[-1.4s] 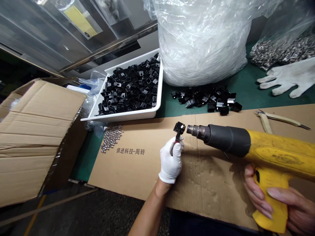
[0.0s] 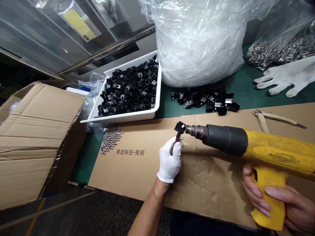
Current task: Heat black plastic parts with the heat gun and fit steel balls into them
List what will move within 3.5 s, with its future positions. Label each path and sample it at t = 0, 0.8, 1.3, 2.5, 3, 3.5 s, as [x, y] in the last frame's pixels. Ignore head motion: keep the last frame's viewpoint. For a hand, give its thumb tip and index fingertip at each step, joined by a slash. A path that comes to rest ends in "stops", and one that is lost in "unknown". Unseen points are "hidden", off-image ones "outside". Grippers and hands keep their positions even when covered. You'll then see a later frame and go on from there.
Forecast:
black plastic part: [180, 127] [174, 124] [177, 125] [179, 127] stops
left hand: [178, 143]/[182, 140] [171, 139]/[180, 139] [173, 140]/[182, 141] [176, 141]/[184, 141] stops

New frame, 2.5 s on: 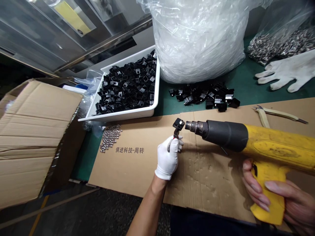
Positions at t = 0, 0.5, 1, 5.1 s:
red and black pliers: [175, 136] [176, 137] [176, 137] [164, 154]
black plastic part: [179, 124] [178, 124] [179, 124] [174, 146]
left hand: [175, 138]/[183, 138] [175, 139]/[182, 138] [175, 139]/[182, 138] [161, 147]/[170, 169]

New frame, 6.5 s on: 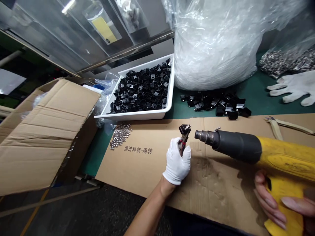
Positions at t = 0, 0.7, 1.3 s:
black plastic part: [185, 129] [189, 133] [192, 134]

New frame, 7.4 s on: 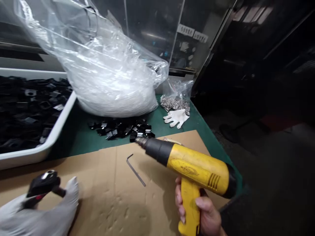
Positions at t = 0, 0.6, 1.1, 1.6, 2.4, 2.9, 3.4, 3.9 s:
yellow heat gun: [191, 168] [208, 140] [185, 153] stops
red and black pliers: [54, 199] [35, 195] [68, 220] outside outside outside outside outside
black plastic part: [69, 178] [35, 167] [74, 187] [83, 210] [100, 209] [99, 214] [98, 215] [98, 211]
metal hex key: [135, 171] [135, 171] [135, 171] [134, 169] [110, 200] [108, 211] [114, 209] [110, 210]
small steel ball insert: hidden hidden hidden hidden [106, 205] [106, 212] [105, 211] [103, 207]
right hand: [196, 198]/[179, 183] [208, 148]/[210, 145] [151, 175]/[153, 167] [137, 175]/[137, 171] [120, 210]/[108, 197] [119, 222]/[104, 210] [119, 218]/[117, 209] [113, 223]/[112, 217]

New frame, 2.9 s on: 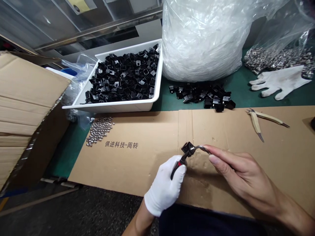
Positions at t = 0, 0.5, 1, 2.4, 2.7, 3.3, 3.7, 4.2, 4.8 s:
red and black pliers: [179, 163] [184, 163] [185, 163] [183, 166] [184, 166] [185, 167] [186, 169] [186, 170] [193, 171]
black plastic part: [188, 149] [188, 149] [186, 147] [193, 155] [193, 155] [193, 154] [193, 155] [192, 155] [196, 152]
metal hex key: [205, 149] [204, 151] [199, 150] [210, 150] [210, 147] [208, 153] [207, 155] [203, 157] [208, 157]
small steel ball insert: [192, 149] [192, 149] [189, 146] [198, 154] [197, 153] [197, 150] [196, 150] [195, 149] [199, 146]
left hand: [184, 165]/[187, 167] [187, 163]/[191, 176] [185, 161]/[193, 173] [187, 168]/[186, 183] [186, 167]/[188, 181] [185, 166]/[190, 180] [184, 166]/[190, 182] [181, 165]/[191, 184] [187, 163]/[199, 183]
right hand: [213, 161]/[201, 147] [210, 158]/[203, 152] [203, 159]/[200, 155] [215, 150]/[210, 158] [215, 147]/[210, 154] [211, 153]/[205, 155] [209, 157]/[202, 156] [207, 158]/[199, 158] [210, 159]/[205, 160]

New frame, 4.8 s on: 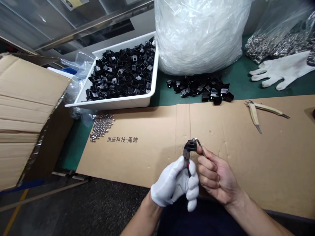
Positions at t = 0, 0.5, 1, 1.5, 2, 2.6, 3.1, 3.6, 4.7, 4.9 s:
red and black pliers: [188, 162] [190, 161] [190, 164] [164, 146] [117, 94] [205, 126] [201, 128] [204, 127] stops
black plastic part: [191, 145] [192, 143] [193, 147] [169, 130] hidden hidden hidden hidden hidden hidden
metal hex key: [202, 149] [204, 147] [208, 136] [231, 137] [224, 140] [250, 139] [233, 121] [227, 122] [225, 121] [225, 121]
small steel ball insert: [194, 139] [195, 138] [197, 128] [217, 124] stops
left hand: [182, 155]/[194, 173] [186, 156]/[195, 170] [192, 161]/[198, 173] [165, 144]/[171, 153] [113, 102]/[113, 99] [200, 131]/[197, 126] [196, 134]/[196, 126] [196, 132]/[198, 126] [198, 129]/[200, 122] [198, 129]/[198, 125]
right hand: [204, 150]/[200, 152] [206, 149]/[202, 152] [209, 139]/[206, 144] [230, 139]/[223, 142] [226, 141]/[216, 145] [254, 145]/[247, 148] [238, 126]/[232, 128] [230, 124]/[226, 130] [227, 123]/[223, 128] [227, 122]/[221, 126]

